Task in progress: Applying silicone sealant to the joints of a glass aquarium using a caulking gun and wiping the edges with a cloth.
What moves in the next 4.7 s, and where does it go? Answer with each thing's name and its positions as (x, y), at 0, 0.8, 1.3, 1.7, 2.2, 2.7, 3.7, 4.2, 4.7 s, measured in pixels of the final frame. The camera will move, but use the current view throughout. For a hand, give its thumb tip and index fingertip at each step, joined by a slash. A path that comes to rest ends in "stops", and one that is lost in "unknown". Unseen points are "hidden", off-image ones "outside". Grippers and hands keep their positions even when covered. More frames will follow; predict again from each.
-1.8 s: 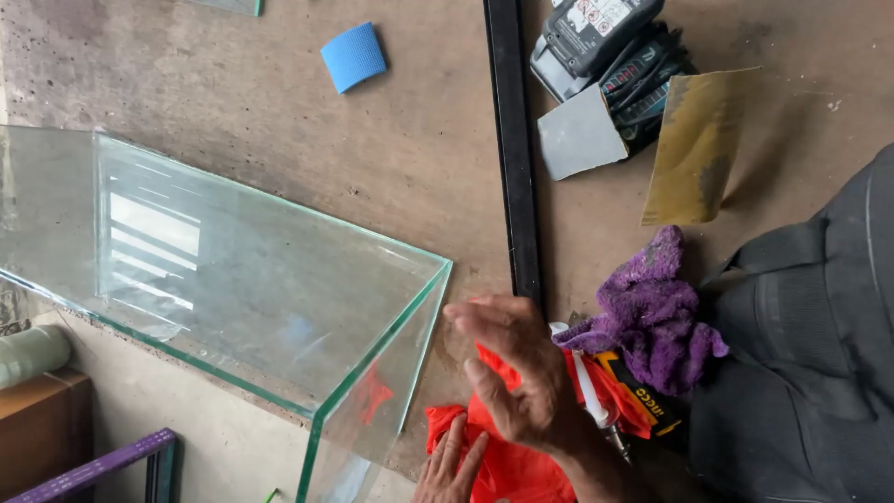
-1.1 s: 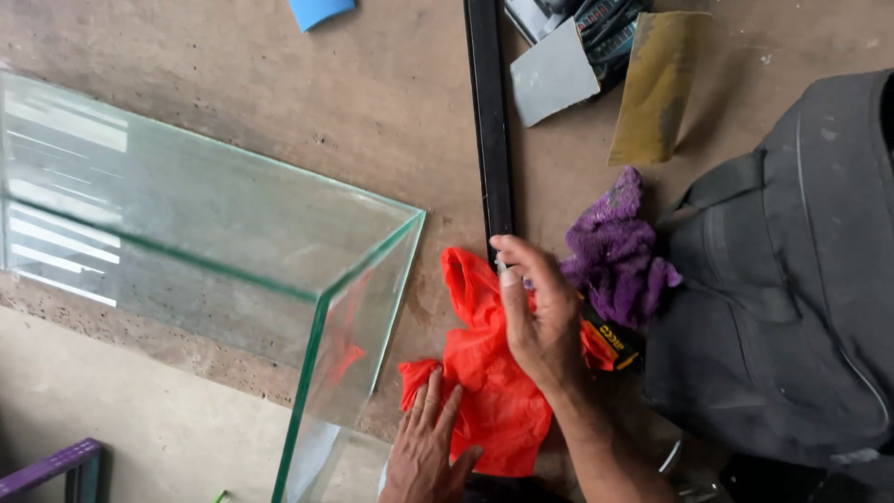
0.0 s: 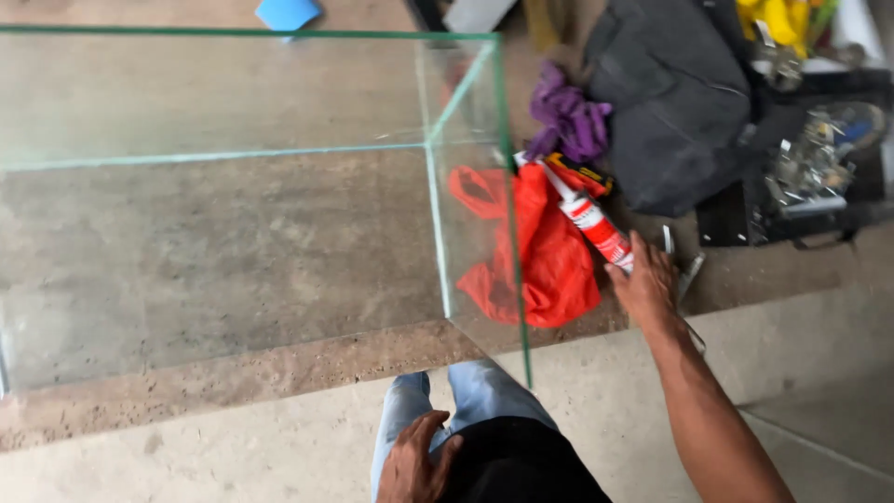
caulking gun with silicone tube: (615, 247) (623, 255) (643, 292) outside outside (351, 398) (370, 312) (381, 279) (386, 270)
left hand: (458, 433)/(450, 416) (454, 442)/(444, 419) (358, 473)/(360, 438) outside outside/(429, 501) (341, 305)/(370, 336) (393, 235)/(418, 267) (406, 216)/(425, 246) (411, 205)/(429, 241)
right hand: (609, 267)/(634, 231) (619, 281)/(654, 248) (640, 327)/(671, 296) outside/(679, 495) outside outside/(499, 489) (311, 427)/(372, 353) (320, 345)/(375, 295) (345, 332)/(386, 293)

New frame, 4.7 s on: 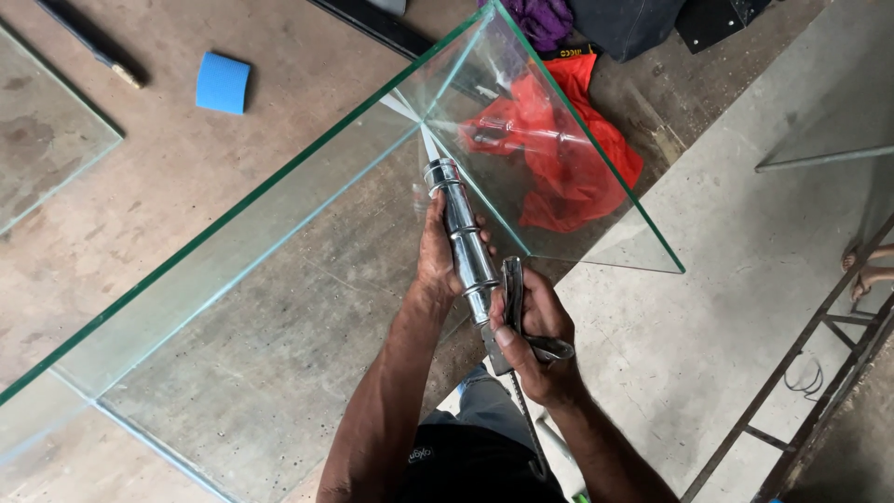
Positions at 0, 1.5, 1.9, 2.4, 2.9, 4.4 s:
caulking gun with silicone tube: (472, 258) (471, 255) (471, 254) (473, 256) (476, 256) (490, 263)
left hand: (440, 189)/(475, 210) (439, 183)/(475, 207) (439, 182)/(473, 205) (441, 185)/(476, 208) (446, 183)/(482, 205) (457, 180)/(490, 196)
right hand: (503, 330)/(502, 279) (499, 318)/(502, 265) (500, 318)/(502, 267) (502, 320)/(505, 266) (509, 327)/(512, 269) (534, 352)/(538, 291)

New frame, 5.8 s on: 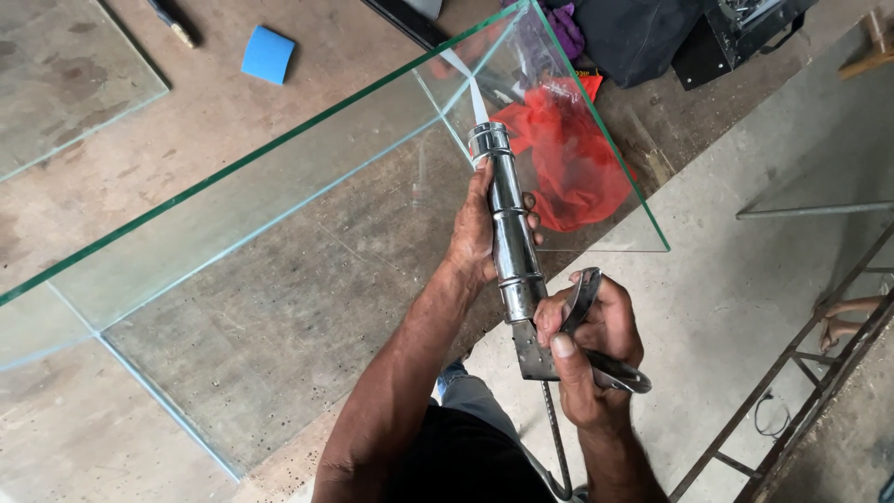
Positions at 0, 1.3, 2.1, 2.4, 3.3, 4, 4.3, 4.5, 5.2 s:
caulking gun with silicone tube: (514, 245) (541, 253) (560, 258) (569, 258) outside (808, 252) (748, 260) (716, 258) (698, 242)
left hand: (486, 160)/(512, 183) (511, 149)/(542, 174) (525, 140)/(559, 169) (532, 136)/(573, 168) outside (462, 222)/(467, 219) (444, 167)/(437, 158) (438, 156)/(434, 150) (427, 136)/(425, 134)
right hand: (563, 337)/(572, 281) (606, 382)/(617, 312) (633, 411)/(648, 335) (646, 426)/(660, 343) outside (781, 304)/(775, 269) (724, 298)/(721, 270) (697, 296)/(700, 262) (681, 275)/(679, 244)

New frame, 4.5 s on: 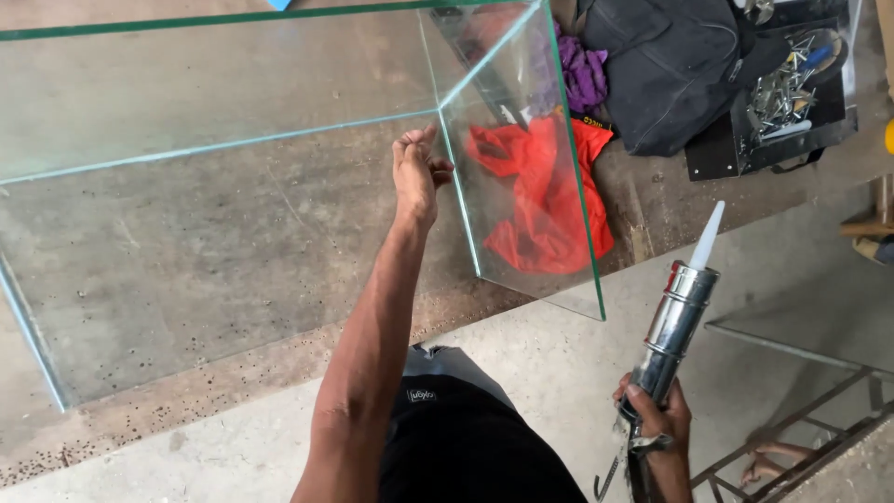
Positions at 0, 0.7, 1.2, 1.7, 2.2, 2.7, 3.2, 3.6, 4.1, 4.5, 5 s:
caulking gun with silicone tube: (662, 352) (650, 329) (645, 317) (639, 309) (642, 308) (647, 312) (660, 302) (643, 200) (607, 144) (598, 140) (623, 144)
purple cloth: (576, 77) (576, 77) (576, 77) (576, 77) (576, 77) (576, 77) (576, 77) (576, 77) (576, 77) (576, 77) (548, 66)
left hand: (422, 146)/(420, 140) (420, 124)/(419, 122) (425, 113)/(429, 103) (441, 91)/(442, 83) (468, 70)/(476, 56) (497, 33)/(504, 23) (633, 311)/(643, 239) (834, 386)/(773, 352) (531, 189)/(545, 184) (547, 138)/(542, 140) (540, 87)/(528, 76)
right hand: (631, 384)/(646, 351) (621, 357)/(632, 325) (617, 346)/(619, 330) (612, 341)/(612, 327) (615, 341)/(613, 330) (621, 344)/(617, 334) (636, 331)/(641, 319) (640, 233)/(647, 199) (604, 175)/(614, 140) (601, 172)/(613, 140) (621, 174)/(635, 144)

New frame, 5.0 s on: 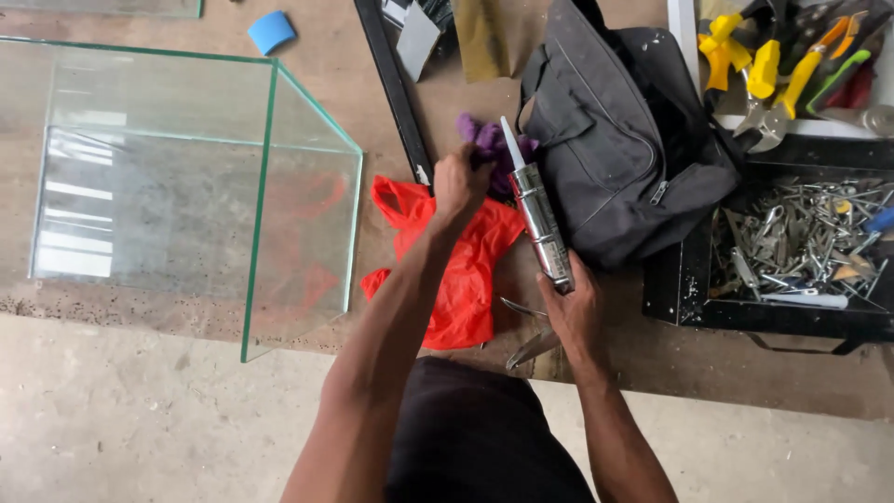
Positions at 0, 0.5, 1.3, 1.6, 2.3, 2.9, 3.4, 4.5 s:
purple cloth: (494, 148) (531, 231) (433, 351) (471, 367) (407, 390) (409, 381) (421, 388) (416, 389)
left hand: (488, 166)/(479, 154) (529, 294)/(536, 247) outside/(360, 400) (78, 480)/(105, 447) (334, 191)/(346, 164) (333, 184)/(343, 164) (334, 181)/(335, 167) (318, 168)/(320, 163)
right hand: (536, 275)/(566, 250) (578, 264)/(584, 208) (473, 339)/(480, 350) (437, 345)/(496, 342) (403, 359)/(446, 333) (410, 349)/(447, 325) (427, 365)/(455, 333) (428, 366)/(453, 334)

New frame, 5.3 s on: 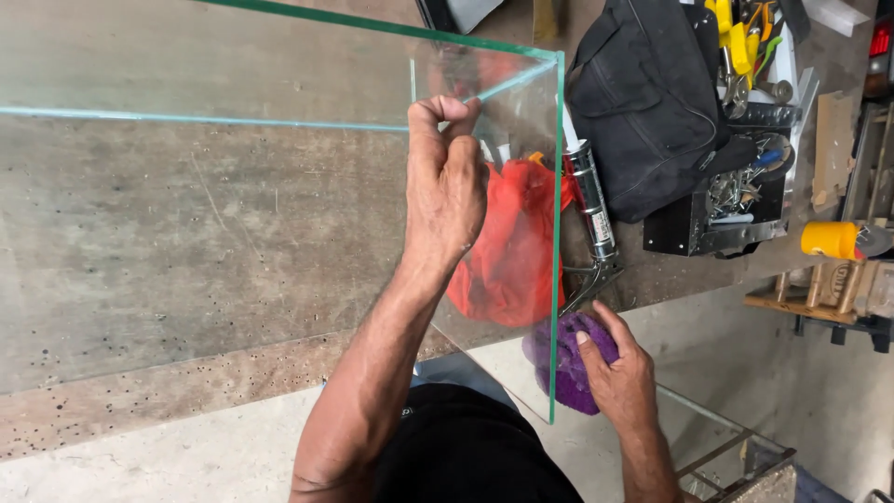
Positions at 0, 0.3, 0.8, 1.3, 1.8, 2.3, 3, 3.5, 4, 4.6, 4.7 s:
caulking gun with silicone tube: (595, 217) (595, 217) (595, 217) (595, 217) (595, 217) (595, 217) (595, 217) (581, 211) (636, 233) outside (446, 483)
purple cloth: (570, 361) (570, 362) (573, 360) (630, 255) (618, 287) (576, 214) (580, 235) (543, 223) stops
left hand: (463, 149)/(461, 127) (479, 136)/(487, 114) (530, 135)/(503, 109) (618, 449)/(617, 423) (754, 342)/(689, 277) (750, 367)/(704, 322) (649, 361)/(625, 316) (680, 498)/(659, 437) outside outside/(528, 470) (437, 449)/(458, 413)
right hand: (583, 335)/(594, 303) (584, 337)/(595, 305) (587, 334)/(596, 303) (758, 227)/(675, 191) (662, 269)/(642, 274) (655, 208)/(585, 203) (640, 219)/(619, 216) (570, 245)/(603, 216) (621, 273)/(652, 244) outside outside

